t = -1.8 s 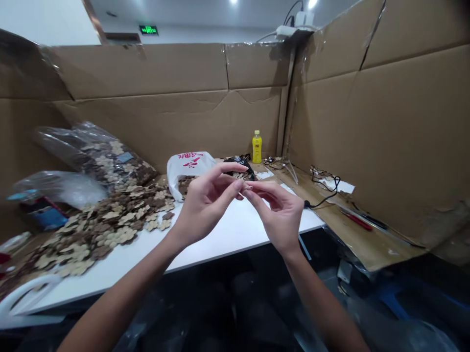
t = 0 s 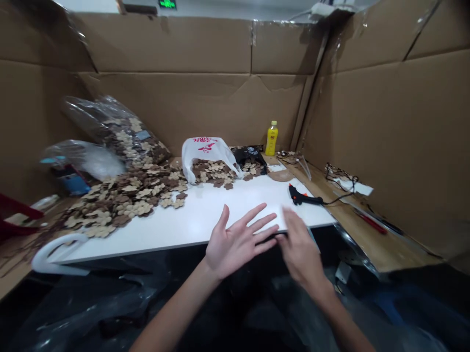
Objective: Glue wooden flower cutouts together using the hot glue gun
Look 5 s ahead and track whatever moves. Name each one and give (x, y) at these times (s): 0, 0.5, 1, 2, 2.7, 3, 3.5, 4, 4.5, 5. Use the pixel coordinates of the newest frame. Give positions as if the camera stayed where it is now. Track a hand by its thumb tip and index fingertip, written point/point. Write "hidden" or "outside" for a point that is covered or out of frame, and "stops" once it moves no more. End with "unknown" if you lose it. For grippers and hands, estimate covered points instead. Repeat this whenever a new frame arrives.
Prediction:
black hot glue gun: (300, 198) (300, 198) (300, 198) (298, 199) (247, 190) (247, 189) (246, 188) (246, 188) (249, 189) (297, 195)
brown wooden flower cutout: (228, 186) (228, 186) (218, 183) (230, 188) stops
left hand: (234, 205)/(268, 206) (198, 178)/(197, 192) (217, 184)/(217, 186) (231, 186)/(230, 185) stops
right hand: (270, 248)/(278, 214) (239, 196)/(235, 198) (225, 184)/(224, 184) (314, 207)/(301, 196) (251, 196)/(250, 196) (252, 197)/(253, 198) (253, 196)/(255, 198) (253, 197)/(255, 198) (258, 198)/(255, 196) (311, 202)/(306, 195)

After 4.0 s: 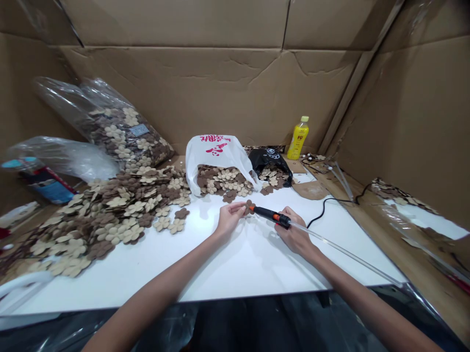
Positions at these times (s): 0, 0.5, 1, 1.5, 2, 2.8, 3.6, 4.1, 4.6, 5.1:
black hot glue gun: (272, 216) (276, 217) (341, 225) (346, 230) stops
brown wooden flower cutout: (248, 207) (246, 204) (246, 206) (247, 209) (248, 209) (248, 206) (248, 206) (246, 205) (262, 195) hidden
brown wooden flower cutout: hidden hidden hidden hidden (269, 189) (249, 204) (248, 205) (246, 204) (262, 194) hidden
left hand: (249, 207)/(248, 204) (244, 205)/(242, 202) (244, 206)/(244, 203) (246, 208)/(246, 206) (246, 208)/(247, 205) (245, 206)/(245, 202) (247, 207)/(246, 203) (248, 208)/(245, 203) (245, 210)/(244, 207) (251, 223)/(252, 218)
right hand: (278, 224)/(282, 227) (285, 227)/(282, 223) (359, 235)/(351, 222) (274, 191)/(272, 189) (268, 191)/(267, 187) (252, 202)/(254, 200) (248, 206)/(252, 204) (247, 207)/(245, 204) (262, 196)/(264, 197) (152, 164)/(152, 153)

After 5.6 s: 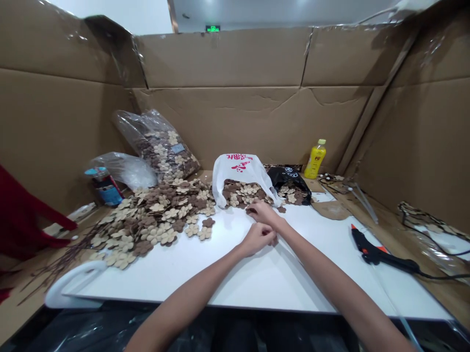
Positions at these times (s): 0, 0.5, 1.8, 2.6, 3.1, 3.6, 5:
black hot glue gun: (375, 253) (375, 253) (293, 228) (292, 228) (295, 228) (363, 242) (366, 244)
brown wooden flower cutout: (250, 210) (261, 218) (269, 217) stops
brown wooden flower cutout: (282, 209) (282, 209) (282, 209) (282, 209) (282, 209) (282, 209) (269, 215)
left hand: (274, 236)/(277, 244) (263, 211)/(262, 214) (270, 218)/(269, 215) (271, 218)/(270, 215) (268, 216)/(265, 211) stops
right hand: (251, 212)/(247, 212) (267, 219)/(260, 220) (298, 237)/(298, 238) (300, 238)/(300, 239) (303, 239)/(299, 237) (385, 254)/(372, 238) (272, 217)/(274, 215)

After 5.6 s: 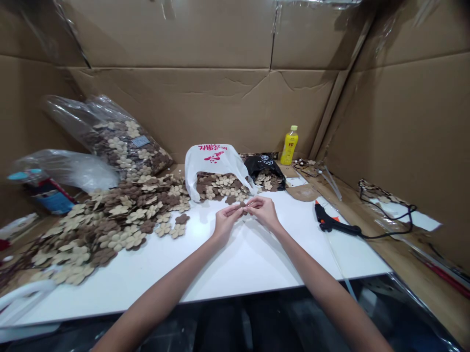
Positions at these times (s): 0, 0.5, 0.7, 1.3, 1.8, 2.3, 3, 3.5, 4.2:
black hot glue gun: (330, 223) (330, 223) (330, 223) (330, 223) (330, 223) (330, 223) (326, 224) (273, 214) (264, 216)
brown wooden flower cutout: hidden hidden hidden hidden (231, 205) (242, 209) stops
left hand: (243, 210)/(241, 206) (244, 210)/(239, 205) (242, 214)/(235, 204) (245, 228)/(251, 225) (244, 218)/(246, 220) (242, 208)/(241, 211) (242, 209)/(242, 208) stops
right hand: (243, 209)/(247, 205) (242, 207)/(240, 208) (246, 199)/(248, 201) (186, 183)/(184, 181) (230, 205)/(228, 205) (267, 222)/(260, 217) (344, 231)/(333, 214) (280, 224)/(276, 224) (273, 226)/(275, 227)

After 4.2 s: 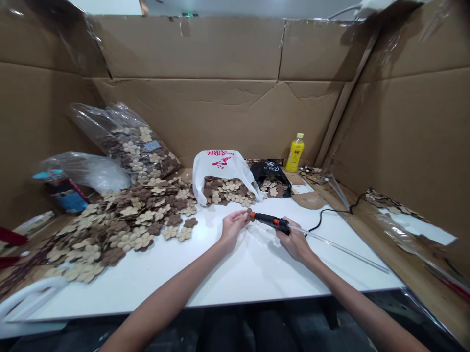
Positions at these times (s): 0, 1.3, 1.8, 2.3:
black hot glue gun: (272, 222) (346, 234) stops
right hand: (280, 232)/(282, 233) (362, 241)/(353, 229) (320, 215)/(314, 215) (264, 198)/(262, 195)

